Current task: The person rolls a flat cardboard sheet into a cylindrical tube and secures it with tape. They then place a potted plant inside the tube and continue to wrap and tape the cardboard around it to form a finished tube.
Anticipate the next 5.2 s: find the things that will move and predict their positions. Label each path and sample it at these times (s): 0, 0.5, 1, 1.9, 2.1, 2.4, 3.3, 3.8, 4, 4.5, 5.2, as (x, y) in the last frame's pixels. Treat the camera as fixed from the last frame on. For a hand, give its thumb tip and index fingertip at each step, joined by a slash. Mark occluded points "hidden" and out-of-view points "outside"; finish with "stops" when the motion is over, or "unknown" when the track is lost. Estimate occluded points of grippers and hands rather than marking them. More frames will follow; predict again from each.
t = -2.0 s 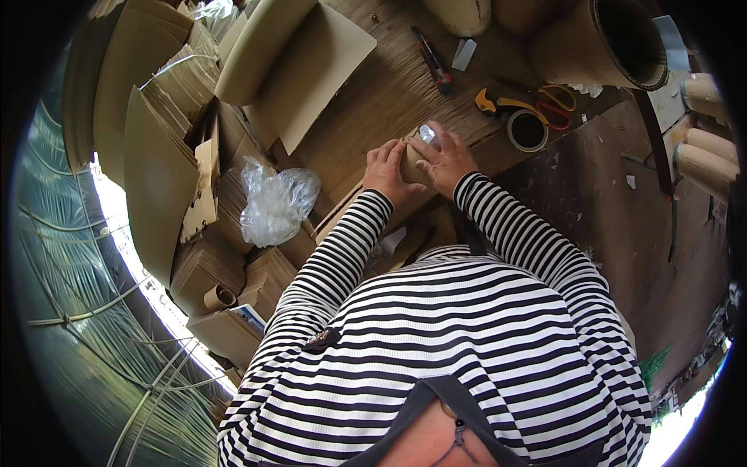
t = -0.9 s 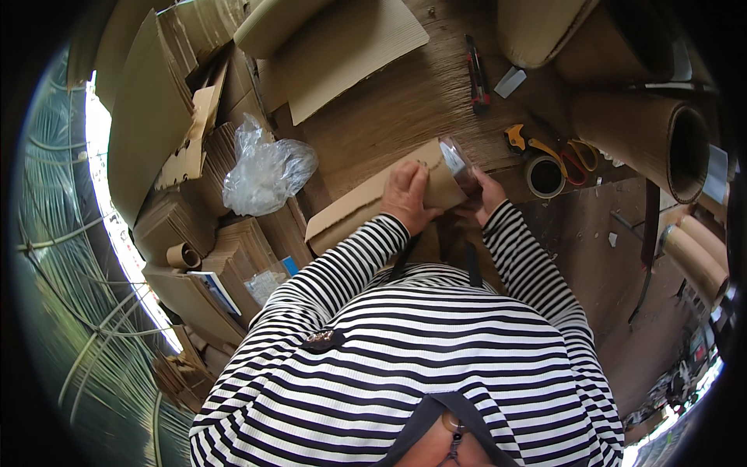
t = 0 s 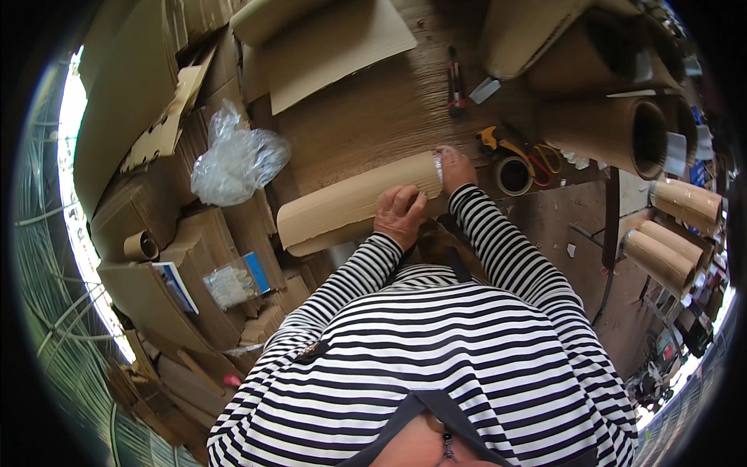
rolled cardboard tube with plant inside: (362, 202) (350, 192) (362, 181) (398, 159) (389, 169) (353, 184) (350, 196) (346, 198) (347, 197) (347, 192) (350, 190)
yellow tape dispenser: (508, 158) (498, 150) (506, 223) (505, 299) (516, 307) (503, 281) (445, 169) (435, 169) (436, 164) (445, 212) (471, 284)
left hand: (419, 222)/(425, 195) (411, 200)/(418, 169) (406, 194)/(415, 159) (396, 166)/(410, 126) (397, 170)/(410, 146) (403, 185)/(417, 153) (419, 196)/(428, 171) (418, 194)/(425, 176) (420, 197)/(425, 176) (414, 191)/(423, 157) (419, 196)/(422, 135)
right hand: (442, 155)/(441, 149) (502, 151)/(507, 145) (496, 230)/(503, 220) (489, 294)/(514, 280) (498, 307)/(522, 291) (490, 287)/(513, 267) (449, 178)/(465, 139) (437, 177)/(453, 138) (440, 168)/(454, 130) (444, 228)/(459, 188) (461, 306)/(478, 270)

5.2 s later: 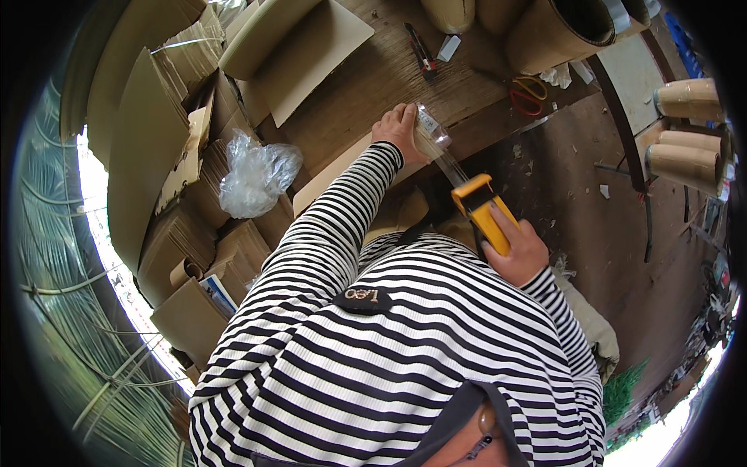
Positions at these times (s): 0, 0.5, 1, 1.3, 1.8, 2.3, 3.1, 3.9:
rolled cardboard tube with plant inside: (362, 167) (361, 143) (337, 115) (349, 109) (370, 157) (353, 126) (354, 112) (370, 127)
yellow tape dispenser: (486, 215) (440, 150) (426, 124) (432, 129) (455, 167) (423, 122) (434, 125) (439, 134)
left hand: (426, 158)/(412, 103) (387, 112)/(388, 84) (390, 110)/(380, 60) (378, 97)/(376, 52) (406, 127)/(419, 100) (404, 126)/(398, 74) (389, 97)/(392, 62) (415, 128)/(405, 75)
right hand: (486, 245)/(492, 204) (445, 177)/(446, 144) (436, 158)/(439, 117) (437, 153)/(435, 126) (458, 188)/(457, 157) (432, 156)/(435, 120) (438, 145)/(436, 120) (440, 163)/(443, 131)

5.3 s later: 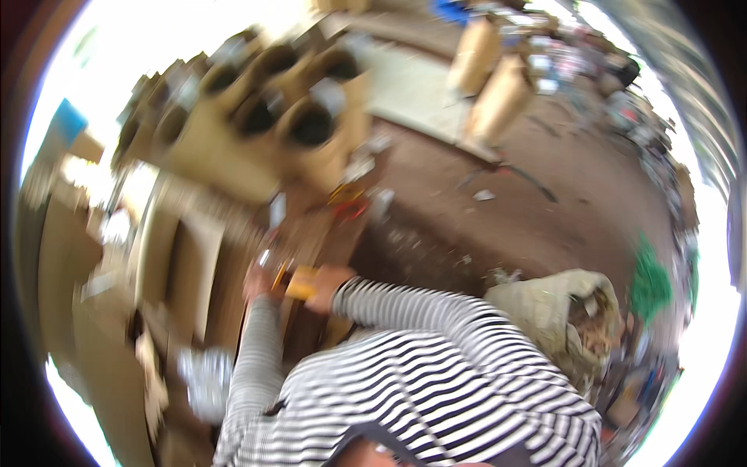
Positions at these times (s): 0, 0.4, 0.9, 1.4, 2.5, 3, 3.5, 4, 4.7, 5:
rolled cardboard tube with plant inside: (264, 315) (258, 329) (258, 304) (220, 309) (274, 322) (261, 308) (231, 298) (234, 294) (253, 312) (248, 315)
yellow tape dispenser: (298, 283) (343, 297) (302, 275) (257, 261) (323, 294) (342, 286) (274, 269) (290, 268) (287, 284) (303, 285)
left hand: (284, 282)/(263, 263) (295, 288)/(262, 260) (262, 276)/(244, 250) (259, 276)/(231, 245) (288, 292)/(277, 258) (280, 290)/(256, 253) (256, 278)/(230, 244) (246, 273)/(228, 240) (280, 297)/(259, 260) (276, 290)/(247, 256)
right hand: (311, 302)/(299, 284) (361, 316)/(345, 289) (321, 292)/(302, 269) (270, 280)/(258, 254) (339, 311)/(323, 288) (364, 302)/(344, 279) (289, 286)/(276, 264) (305, 282)/(291, 263) (304, 302)/(289, 278) (327, 301)/(305, 278)

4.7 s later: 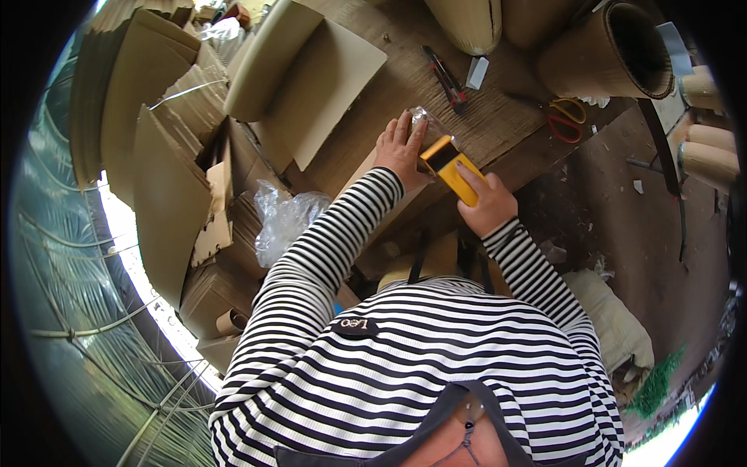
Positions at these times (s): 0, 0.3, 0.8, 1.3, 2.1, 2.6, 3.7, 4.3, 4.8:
rolled cardboard tube with plant inside: (385, 177) (376, 178) (380, 163) (377, 180) (376, 182) (371, 155) (396, 220) (395, 212) (409, 211)
yellow tape dispenser: (454, 170) (488, 199) (451, 151) (529, 213) (500, 170) (495, 173) (447, 167) (496, 171) (482, 249)
left hand: (427, 173)/(422, 118) (426, 163)/(407, 106) (407, 143)/(399, 90) (445, 190)/(439, 127) (440, 206)/(440, 157) (437, 147)/(421, 99) (456, 238)/(416, 192) (456, 206)/(433, 154) (445, 190)/(427, 148)
right hand: (463, 203)/(461, 166) (504, 234)/(498, 194) (460, 167)/(456, 146) (533, 230)/(546, 192) (522, 184)/(499, 156) (500, 183)/(501, 156) (473, 176)/(441, 156) (505, 182)/(493, 154) (488, 255)/(477, 233)

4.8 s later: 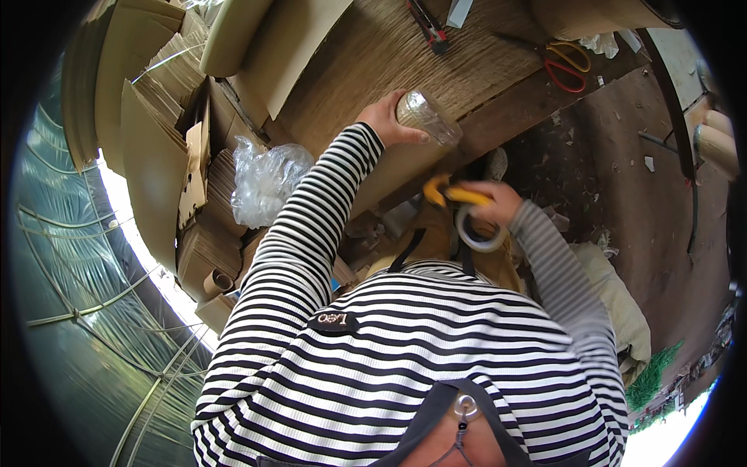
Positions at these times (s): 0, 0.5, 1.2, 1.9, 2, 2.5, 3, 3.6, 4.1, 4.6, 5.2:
rolled cardboard tube with plant inside: (385, 161) (344, 144) (365, 131) (368, 190) (376, 197) (397, 140) (367, 237) (340, 257) (340, 257) (377, 230) (315, 276)
yellow tape dispenser: (467, 207) (483, 226) (478, 203) (550, 164) (554, 168) (552, 166) (471, 108) (363, 216) (430, 220) (427, 226) (469, 246)
left hand: (423, 137)/(406, 93) (409, 110)/(382, 68) (311, 183)/(307, 183) (378, 264)/(368, 259) (359, 266)/(348, 245) (372, 57)/(400, 41) (340, 235)/(335, 217) (336, 156)/(360, 159) (316, 210)/(320, 219) (367, 240)/(352, 212) (349, 273)/(336, 240)
right hand: (472, 213)/(462, 188) (488, 230)/(485, 204) (494, 203)/(500, 169) (558, 164)/(571, 130) (556, 164)/(571, 132) (551, 164)/(565, 132) (503, 121)/(496, 49) (484, 187)/(425, 149) (509, 204)/(458, 143) (502, 192)/(454, 135) (534, 223)/(490, 183)

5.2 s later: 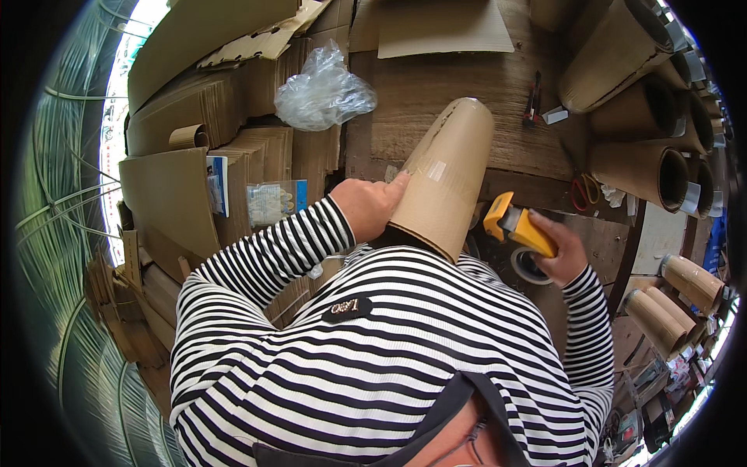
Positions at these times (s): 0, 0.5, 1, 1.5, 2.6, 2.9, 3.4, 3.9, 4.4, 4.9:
rolled cardboard tube with plant inside: (445, 179) (396, 176) (351, 176) (336, 174) (381, 39) (418, 46) (466, 69) (452, 48) (468, 110) (468, 104)
yellow tape dispenser: (522, 233) (449, 164) (396, 157) (443, 192) (529, 187) (544, 158) (544, 158) (544, 158) hidden hidden
scissors with red and yellow handles: (582, 187) (582, 187) (582, 187) (582, 187) (582, 187) (582, 187) (580, 191) (575, 214) (563, 182) (567, 165)
left hand: (391, 205)/(402, 174) (362, 201)/(362, 164) (332, 200)/(337, 163) (327, 182)/(326, 154) (352, 5)/(359, 1) (347, 30)/(352, 28) (387, 78)/(392, 73) (449, 67)/(445, 13) (483, 117)/(489, 49) (473, 111)/(486, 43)
right hand: (536, 254)/(530, 213) (478, 172)/(450, 136) (431, 156)/(405, 130) (476, 193)/(458, 174) (523, 194)/(542, 189) (542, 168)/(552, 156) (573, 192)/(576, 182) (562, 219)/(578, 197) (566, 207)/(592, 170) (574, 184)/(589, 161)

